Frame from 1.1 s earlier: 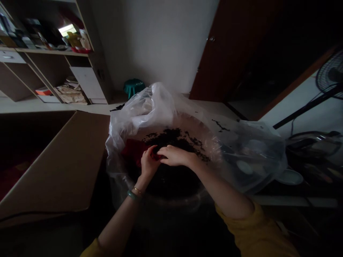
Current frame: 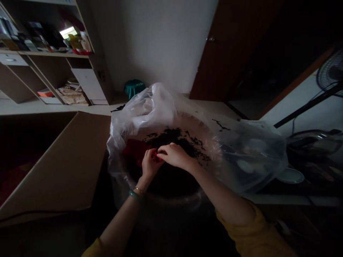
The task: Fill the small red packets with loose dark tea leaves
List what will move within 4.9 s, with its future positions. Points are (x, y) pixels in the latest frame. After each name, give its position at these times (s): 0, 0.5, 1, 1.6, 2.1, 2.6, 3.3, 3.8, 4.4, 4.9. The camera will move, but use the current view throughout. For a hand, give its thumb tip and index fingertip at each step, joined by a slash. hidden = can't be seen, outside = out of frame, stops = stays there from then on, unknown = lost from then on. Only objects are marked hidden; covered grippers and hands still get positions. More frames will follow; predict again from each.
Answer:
small red tea packet: (156, 156) (157, 155) (157, 156) (157, 157) (156, 158) (158, 159) (160, 167) (165, 168) (164, 170) (161, 167)
left hand: (161, 159)/(157, 151) (158, 159)/(155, 148) (161, 160)/(155, 149) (162, 160)/(158, 154) (157, 159)/(155, 150) (161, 154)/(157, 150) (164, 153)/(162, 154) (175, 168)/(171, 167) (176, 170)/(168, 168) (172, 165)/(166, 163)
right hand: (157, 155)/(157, 153) (155, 161)/(154, 156) (156, 157)/(156, 159) (160, 156)/(156, 160) (155, 159)/(157, 158) (162, 154)/(160, 154) (164, 154)/(165, 153) (164, 158)/(163, 156) (178, 152)/(177, 146) (184, 157)/(184, 150)

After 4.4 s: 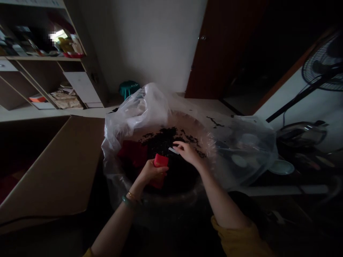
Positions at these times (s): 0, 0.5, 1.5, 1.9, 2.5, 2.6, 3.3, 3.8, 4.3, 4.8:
small red tea packet: (159, 169) (154, 166) (157, 169) (159, 168) (158, 167) (158, 168) (160, 171) (159, 171) (163, 174) (173, 161)
black handheld heat sealer: (176, 152) (178, 149) (167, 156) (168, 155) (168, 155) (169, 155) (168, 156) (181, 152) (175, 151) (175, 151)
left hand: (170, 168)/(163, 167) (166, 164)/(161, 162) (168, 166)/(164, 163) (169, 169)/(164, 164) (170, 167)/(164, 163) (169, 166)/(164, 163) (169, 165)/(165, 162) (159, 155)/(159, 161) (161, 156)/(159, 165) (147, 154)/(151, 152)
right hand: (173, 151)/(172, 145) (180, 156)/(179, 149) (168, 158)/(166, 154) (169, 157)/(168, 153) (169, 158)/(168, 154) (170, 158)/(168, 154) (168, 160)/(167, 156) (181, 155)/(184, 152) (164, 157)/(162, 159) (183, 152)/(183, 147)

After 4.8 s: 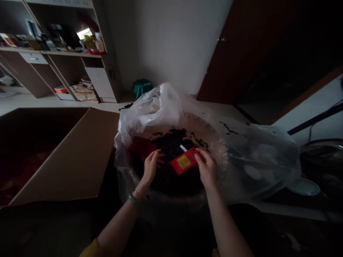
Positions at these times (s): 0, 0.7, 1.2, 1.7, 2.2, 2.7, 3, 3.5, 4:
small red tea packet: (184, 161) (166, 143) (156, 139) stops
small red tea packet: hidden hidden hidden hidden (150, 152) (156, 154) (154, 156) (149, 148) (163, 152)
red packet with gold label: hidden hidden hidden hidden hidden (156, 159) (152, 163) (141, 148) (145, 151)
left hand: (157, 152)/(161, 150) (151, 165)/(152, 162) (151, 163)/(153, 160) (144, 157)/(147, 156) (143, 154)/(146, 151) (153, 151)/(152, 150) (150, 151)/(150, 149) (145, 148)/(144, 138) (159, 158)/(161, 146)
right hand: (194, 155)/(194, 150) (177, 147)/(180, 138) (159, 165)/(155, 162) (157, 158)/(154, 159) (156, 153)/(154, 154) (162, 147)/(159, 141) (156, 150)/(152, 142) (153, 146)/(152, 147) (161, 152)/(165, 156)

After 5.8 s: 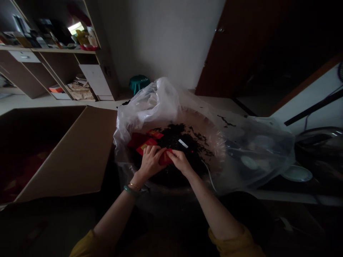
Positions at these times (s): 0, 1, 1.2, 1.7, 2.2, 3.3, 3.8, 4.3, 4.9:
small red tea packet: (166, 158) (151, 151) (151, 152) (151, 151) (161, 148) (162, 151) (161, 153) stops
handful of dark tea leaves: hidden hidden hidden (164, 160) (172, 141) (166, 147) (164, 150) hidden hidden
left hand: (166, 161)/(166, 149) (155, 155)/(151, 145) (155, 155)/(151, 146) (155, 155)/(151, 145) (165, 152)/(161, 142) (168, 157)/(162, 145) (168, 157)/(163, 147) (164, 158)/(162, 148) (164, 160)/(163, 148)
right hand: (165, 152)/(164, 155) (166, 185)/(156, 170) (160, 184)/(151, 170) (164, 172)/(158, 163) (172, 147)/(166, 142) (164, 155)/(162, 144) (166, 152)/(161, 150) (158, 158)/(160, 161) (163, 159)/(164, 161)

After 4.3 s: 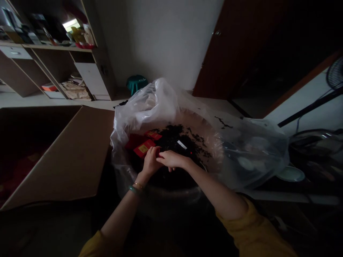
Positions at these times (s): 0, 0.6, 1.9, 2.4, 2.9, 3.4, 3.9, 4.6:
small red tea packet: (159, 154) (160, 157) (159, 159) (164, 162) (163, 161) (168, 164) (164, 167) (166, 167)
left hand: (163, 160)/(161, 149) (162, 162)/(162, 149) (167, 161)/(163, 156) (168, 157)/(168, 157) (164, 152)/(163, 153) (168, 155)/(167, 154) (172, 162)/(170, 158) (172, 160)/(171, 160)
right hand: (157, 160)/(158, 164) (162, 161)/(163, 163) (174, 156)/(172, 150) (167, 155)/(168, 156) (167, 153)/(168, 152) (169, 152)/(171, 152) (167, 158)/(169, 158) (182, 150)/(183, 143)

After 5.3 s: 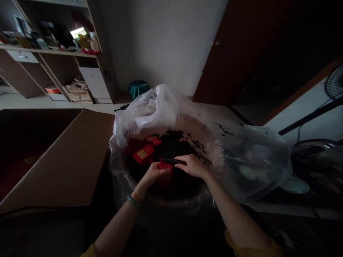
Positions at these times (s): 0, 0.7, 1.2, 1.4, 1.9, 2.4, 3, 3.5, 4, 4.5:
black handheld heat sealer: (175, 161) (172, 162) (172, 162) (173, 162) (172, 162) (174, 156) (182, 153) stops
left hand: (171, 170)/(171, 168) (172, 173)/(171, 172) (172, 171)/(170, 172) (172, 170)/(170, 171) (171, 167)/(170, 169) (170, 167)/(168, 164) (163, 159)/(163, 166) (166, 163)/(166, 163) (164, 163)/(165, 163) (169, 165)/(167, 160)
right hand: (175, 165)/(172, 159) (171, 166)/(168, 159) (171, 165)/(168, 159) (171, 165)/(168, 160) (171, 165)/(168, 159) (173, 160)/(171, 152) (162, 163)/(164, 163) (169, 161)/(166, 162) (168, 166)/(170, 151) (173, 157)/(176, 147)

